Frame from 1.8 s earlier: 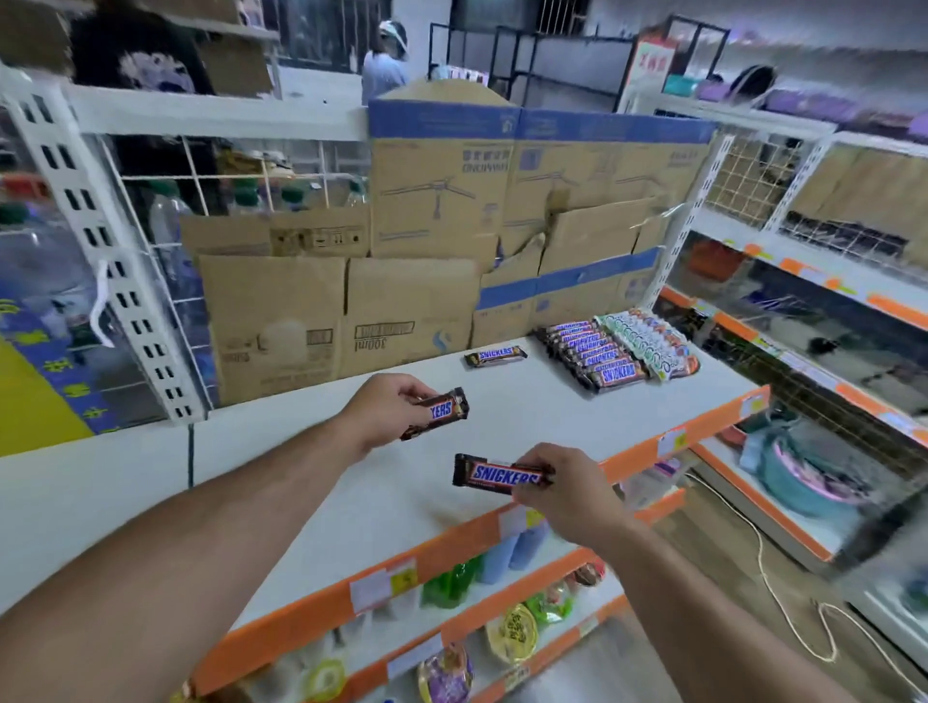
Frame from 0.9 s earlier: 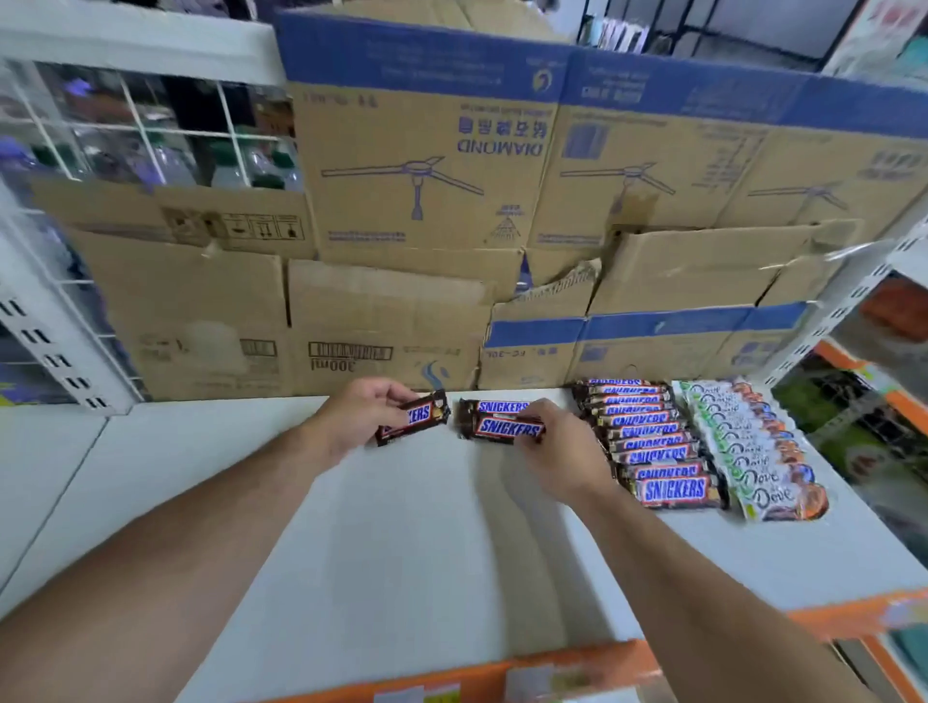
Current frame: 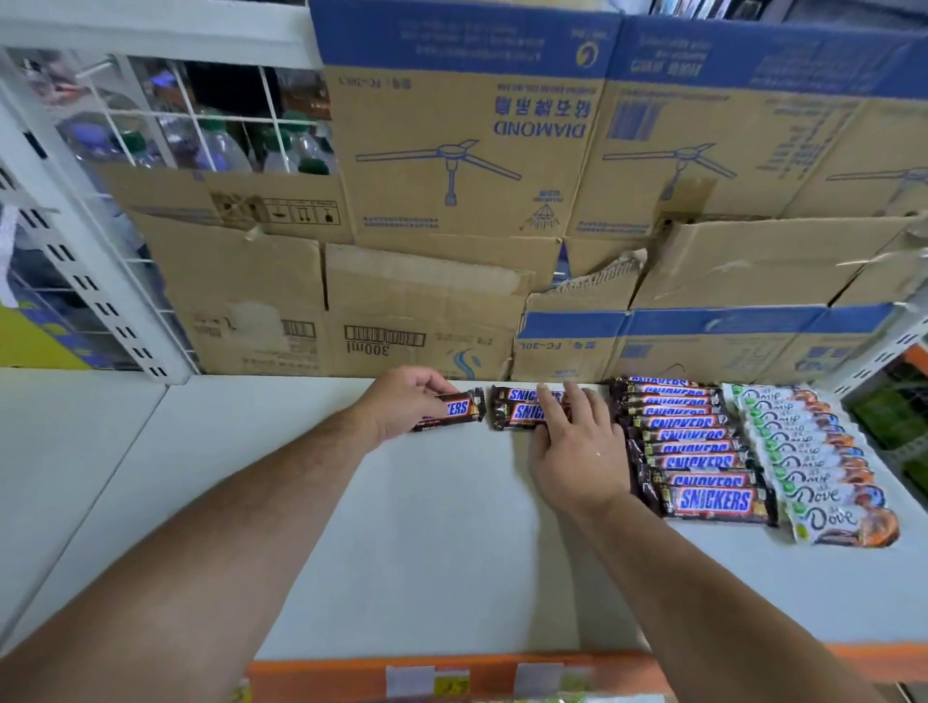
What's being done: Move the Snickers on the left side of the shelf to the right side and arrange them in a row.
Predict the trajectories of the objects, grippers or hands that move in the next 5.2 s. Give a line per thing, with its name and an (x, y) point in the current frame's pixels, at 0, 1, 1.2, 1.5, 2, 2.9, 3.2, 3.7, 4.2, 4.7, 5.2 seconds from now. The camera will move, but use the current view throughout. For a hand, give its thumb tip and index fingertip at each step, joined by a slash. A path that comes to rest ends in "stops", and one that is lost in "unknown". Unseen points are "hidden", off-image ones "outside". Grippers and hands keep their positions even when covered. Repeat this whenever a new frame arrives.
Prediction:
small brown Snickers bar: (448, 410) (433, 397) stops
left hand: (445, 414)/(455, 401) (414, 405)/(422, 385) (415, 405)/(424, 383) (408, 442)/(409, 405) (260, 553)/(257, 501) outside outside outside outside outside outside
right hand: (544, 432)/(549, 396) (488, 493)/(490, 480) (489, 491)/(490, 481) (483, 490)/(487, 489) (349, 584)/(367, 560) outside outside outside outside outside outside

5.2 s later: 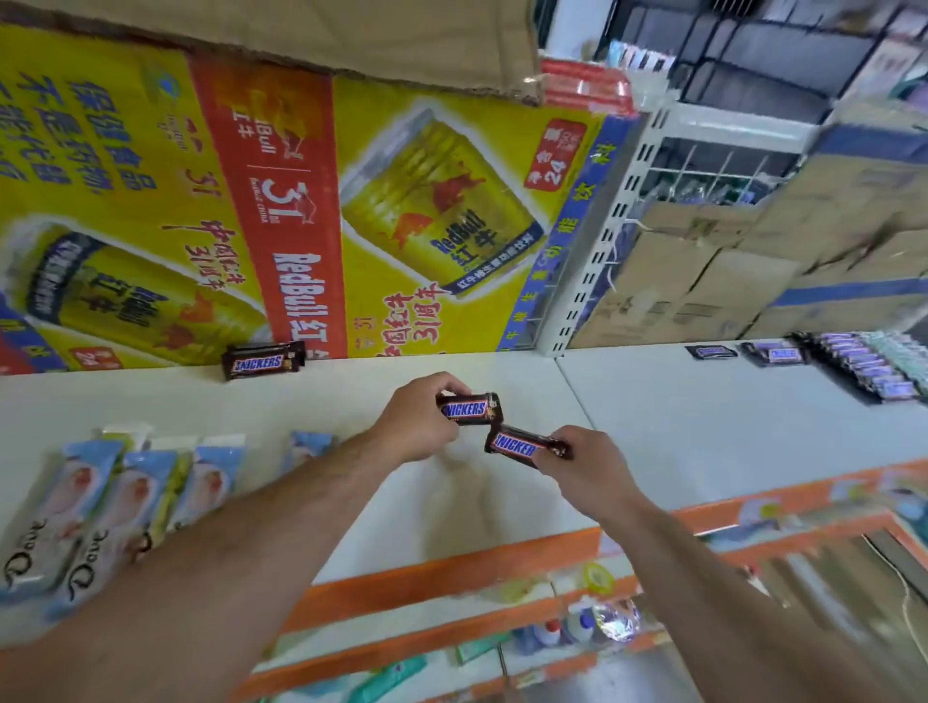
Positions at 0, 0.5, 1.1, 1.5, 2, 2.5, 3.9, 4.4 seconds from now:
small brown Snickers bar: (467, 409) (680, 451) (739, 391) (731, 363) (722, 360) stops
small brown Snickers bar: (523, 446) (749, 507) (806, 449) (786, 412) (784, 412) (781, 404) (731, 368) (733, 367)
left hand: (448, 430)/(473, 399) (675, 480)/(695, 444) (740, 408)/(745, 383) (734, 375)/(737, 354) (727, 370)/(728, 349) (741, 390)/(701, 360) (736, 397)/(697, 367) (740, 413)/(702, 380)
right hand: (541, 457)/(540, 461) (780, 518)/(787, 528) (830, 454)/(834, 460) (807, 415)/(816, 422) (803, 407)/(818, 411) (803, 401)/(812, 407) (746, 376)/(743, 347) (792, 432)/(770, 420)

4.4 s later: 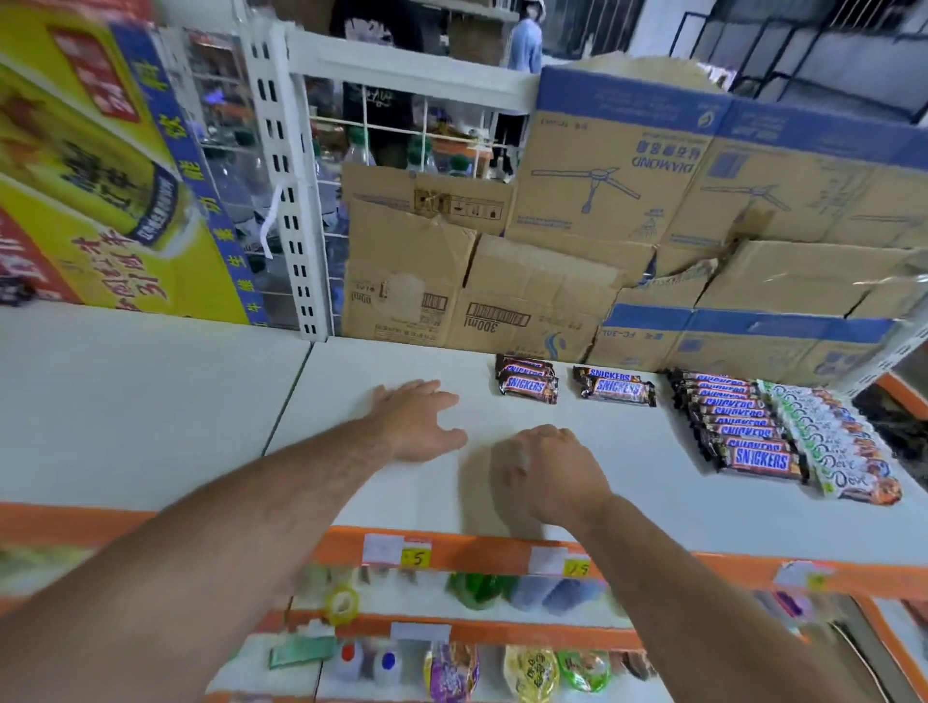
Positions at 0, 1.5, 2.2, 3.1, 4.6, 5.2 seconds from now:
small brown Snickers bar: hidden outside outside (13, 312) (349, 449) (513, 396)
small brown Snickers bar: (12, 293) (12, 293) (12, 293) (82, 347) (380, 554) (535, 466)
left hand: (465, 433)/(457, 390) outside outside outside/(2, 307) (323, 470)/(343, 435) (497, 409)/(514, 386)
right hand: (521, 467)/(517, 451) outside outside (28, 348)/(40, 343) (378, 578)/(383, 577) (550, 481)/(548, 479)

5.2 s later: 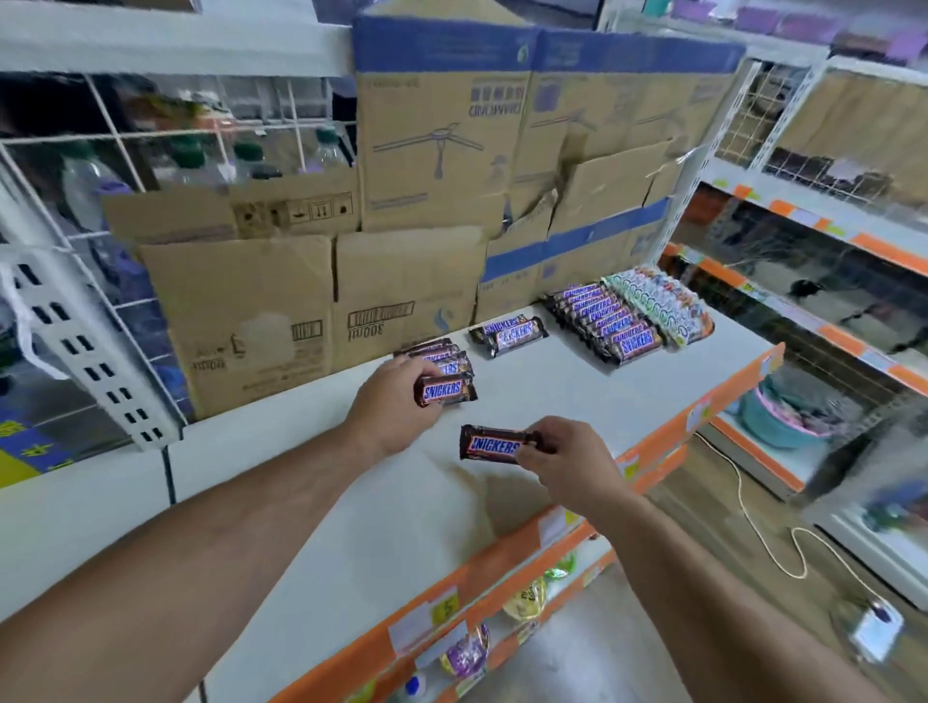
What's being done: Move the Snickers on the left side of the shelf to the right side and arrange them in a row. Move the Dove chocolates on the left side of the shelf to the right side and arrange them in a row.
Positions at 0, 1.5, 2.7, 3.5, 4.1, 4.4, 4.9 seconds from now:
small brown Snickers bar: (499, 445) (456, 387) stops
left hand: (435, 409)/(440, 379) (426, 431)/(395, 402) (424, 429)/(394, 400) (336, 577)/(281, 534) outside unknown
right hand: (522, 452)/(519, 452) (477, 376)/(471, 361) (471, 425)/(464, 404) (422, 568)/(391, 530) outside outside outside

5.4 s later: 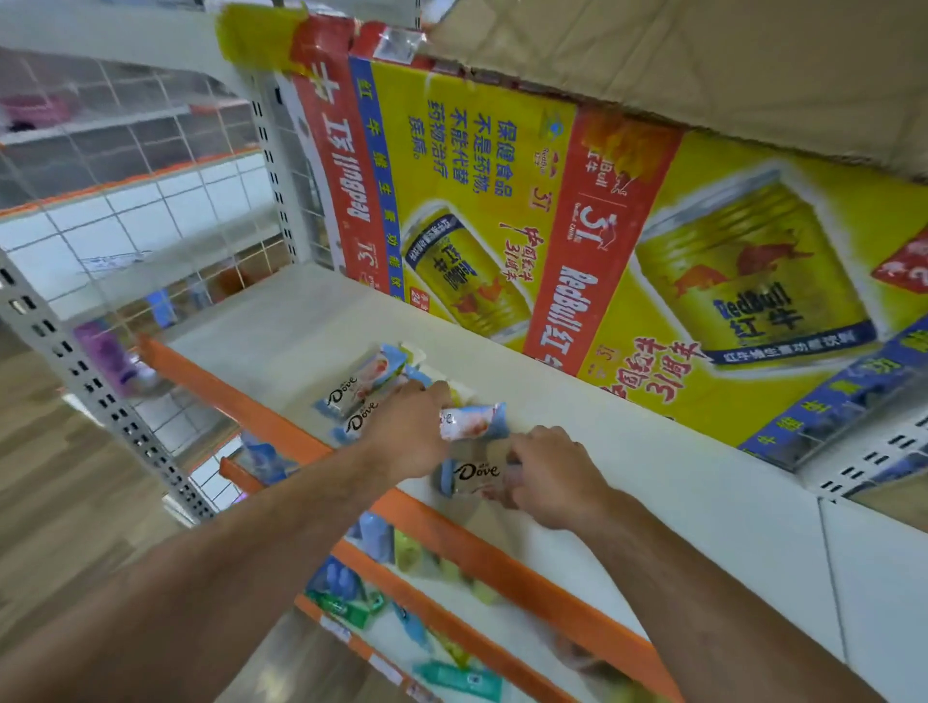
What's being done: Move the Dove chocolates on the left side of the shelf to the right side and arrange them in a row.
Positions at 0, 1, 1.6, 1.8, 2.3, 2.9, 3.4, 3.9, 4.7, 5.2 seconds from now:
blue and white Dove bar: (457, 423) (743, 596) outside outside outside outside outside stops
blue and white Dove bar: (490, 473) outside outside outside outside outside outside outside outside outside
left hand: (456, 439)/(441, 415) (706, 628)/(736, 591) outside outside outside (926, 574)/(927, 542) (905, 635)/(870, 570) (919, 661)/(882, 581) (918, 669)/(877, 582) (788, 629)/(755, 555)
right hand: (491, 490)/(509, 462) outside/(822, 693) outside outside outside outside outside outside outside (861, 685)/(844, 625)

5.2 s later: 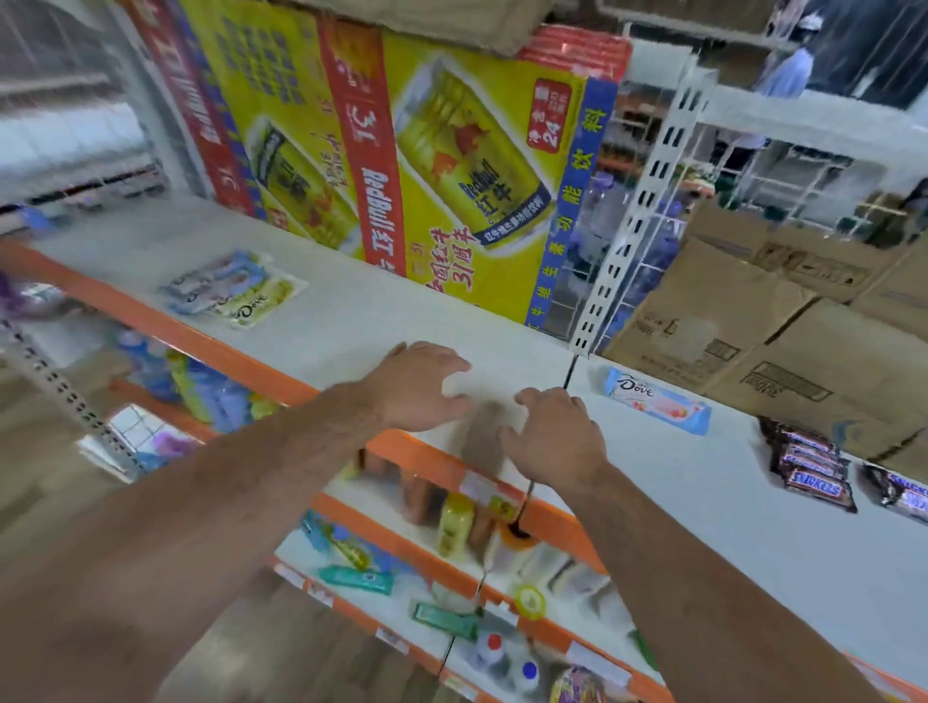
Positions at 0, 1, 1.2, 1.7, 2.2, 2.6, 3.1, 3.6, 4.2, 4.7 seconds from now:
blue and white Dove bar: (207, 275) (183, 263) (190, 263) (190, 252) (250, 321) (352, 364) (590, 393) (655, 405) (645, 404) (643, 395)
blue and white Dove bar: (218, 291) (194, 286) (199, 287) (203, 293) (264, 373) (361, 416) (590, 444) (642, 458) (643, 457) (640, 410)
left hand: (470, 398)/(470, 363) (173, 269)/(172, 266) (188, 277)/(181, 260) (188, 276)/(181, 263) (218, 342)/(238, 314) (322, 382)/(339, 347) (571, 403)/(576, 375) (627, 407)/(646, 386) (606, 406)/(622, 366) (582, 399)/(588, 379)
right hand: (506, 423)/(519, 399) (217, 284)/(204, 281) (223, 284)/(208, 282) (203, 303)/(220, 290) (262, 384)/(288, 373) (361, 436)/(380, 419) (616, 460)/(623, 461) (662, 472)/(666, 455) (662, 472)/(668, 452) (654, 427)/(664, 407)

